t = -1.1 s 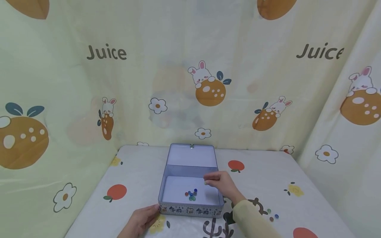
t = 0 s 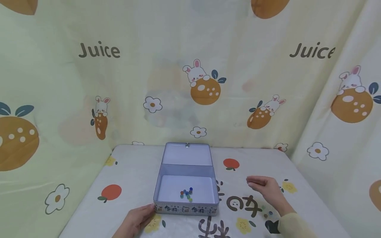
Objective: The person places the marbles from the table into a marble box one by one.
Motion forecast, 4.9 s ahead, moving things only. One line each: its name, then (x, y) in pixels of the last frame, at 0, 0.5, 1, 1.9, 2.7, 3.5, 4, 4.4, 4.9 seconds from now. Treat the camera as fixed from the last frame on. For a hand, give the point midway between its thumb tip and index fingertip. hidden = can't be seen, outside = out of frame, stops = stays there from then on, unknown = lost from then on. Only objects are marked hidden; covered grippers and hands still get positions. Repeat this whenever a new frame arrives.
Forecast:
blue glass marble: (270, 213) (270, 213) (270, 213) (257, 190) (203, 180) (192, 199) stops
right hand: (251, 179) (270, 199) (271, 207) (259, 184) (208, 175) (207, 174) (230, 174) (256, 182) (265, 201)

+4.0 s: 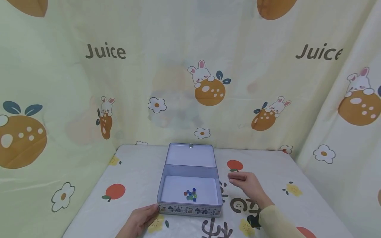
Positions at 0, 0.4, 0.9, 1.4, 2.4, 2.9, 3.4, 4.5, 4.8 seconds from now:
green glass marble: (267, 210) (267, 210) (267, 210) (267, 210) (212, 181) (197, 198) stops
right hand: (233, 175) (260, 184) (269, 203) (269, 204) (217, 177) (212, 178) (219, 178) (268, 204) (270, 211)

